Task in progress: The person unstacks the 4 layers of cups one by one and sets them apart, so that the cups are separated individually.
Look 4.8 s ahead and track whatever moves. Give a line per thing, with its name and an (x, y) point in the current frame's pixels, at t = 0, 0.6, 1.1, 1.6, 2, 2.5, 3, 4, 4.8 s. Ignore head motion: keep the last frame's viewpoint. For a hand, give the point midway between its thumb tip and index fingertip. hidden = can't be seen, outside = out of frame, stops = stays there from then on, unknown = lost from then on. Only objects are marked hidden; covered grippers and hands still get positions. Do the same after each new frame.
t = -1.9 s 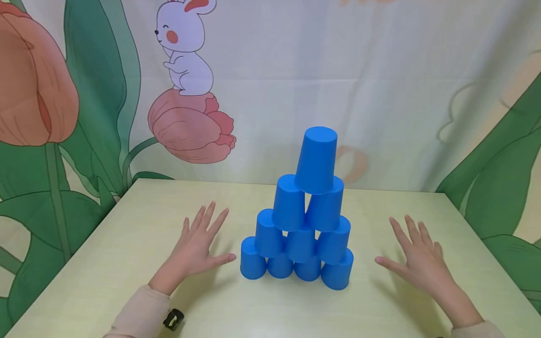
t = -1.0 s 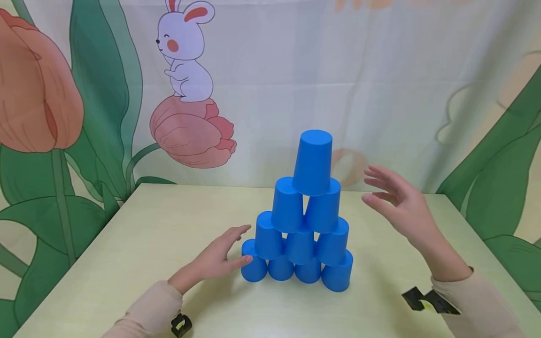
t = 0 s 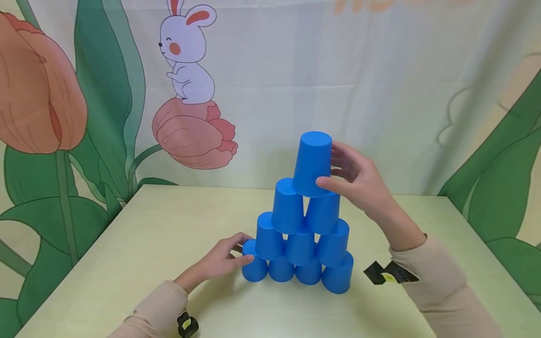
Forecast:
blue plastic cup: (313, 164) (316, 163) (336, 159) (371, 162) (388, 175) (385, 198) (382, 212) (376, 232) (373, 236)
right hand: (317, 161) (315, 158) (335, 154) (366, 160) (382, 172) (378, 191) (377, 205) (372, 222) (381, 219)

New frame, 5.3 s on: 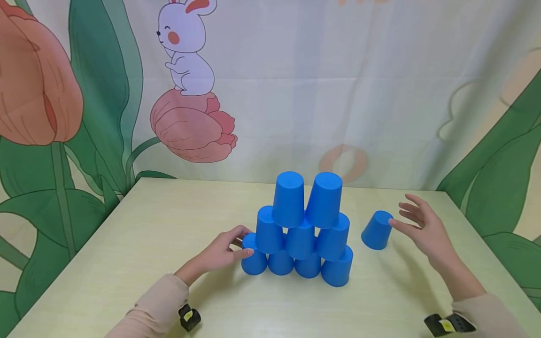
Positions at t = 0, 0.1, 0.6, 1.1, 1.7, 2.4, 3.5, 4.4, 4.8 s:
blue plastic cup: (324, 200) (324, 200) (324, 200) (324, 200) (324, 200) (323, 200) (344, 202) (381, 211) (403, 214)
right hand: (389, 203) (389, 200) (377, 197) (362, 196) (340, 197) (321, 194) (339, 197) (374, 207) (393, 208)

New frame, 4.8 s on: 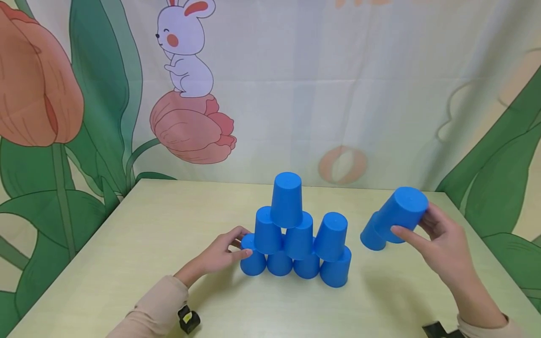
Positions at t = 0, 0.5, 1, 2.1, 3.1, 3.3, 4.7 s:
blue plastic cup: (401, 215) (415, 213) (418, 215) (406, 228) (400, 234) stops
right hand: (391, 209) (405, 206) (409, 206) (403, 218) (402, 223) (407, 221) (382, 204)

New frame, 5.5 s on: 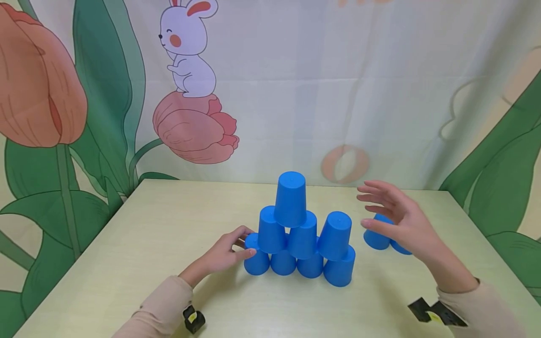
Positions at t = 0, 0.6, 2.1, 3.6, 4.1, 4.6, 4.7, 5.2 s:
blue plastic cup: (291, 199) (291, 199) (291, 199) (350, 205) (379, 205) (413, 202) (420, 202) (440, 203)
right hand: (356, 197) (332, 192) (288, 196) (340, 204) (368, 204) (401, 200) (406, 200) (424, 199)

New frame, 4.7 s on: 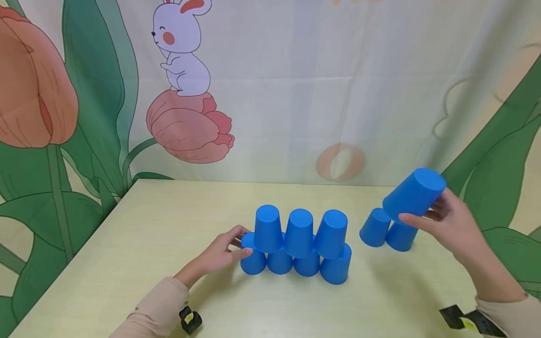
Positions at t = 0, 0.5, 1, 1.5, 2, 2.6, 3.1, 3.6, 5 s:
blue plastic cup: (414, 197) (434, 198) (448, 201) (453, 207) (442, 215) (435, 229) (431, 236) stops
right hand: (400, 195) (418, 194) (431, 196) (436, 203) (430, 210) (422, 224) (423, 223) (431, 208) (377, 218)

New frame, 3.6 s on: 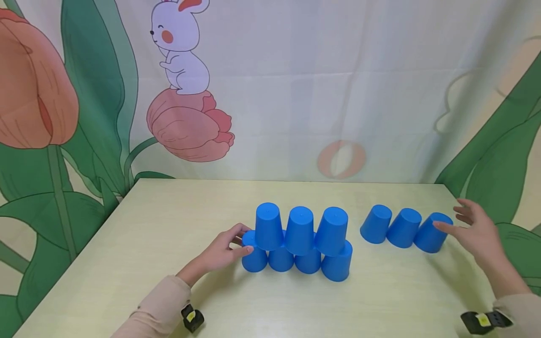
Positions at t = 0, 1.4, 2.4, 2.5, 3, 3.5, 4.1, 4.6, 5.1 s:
blue plastic cup: (331, 231) (331, 231) (331, 231) (331, 231) (331, 231) (333, 231) (358, 224) (379, 228) (387, 238)
right hand: (432, 205) (377, 215) (337, 224) (335, 225) (327, 227) (329, 227) (352, 223) (371, 225) (378, 233)

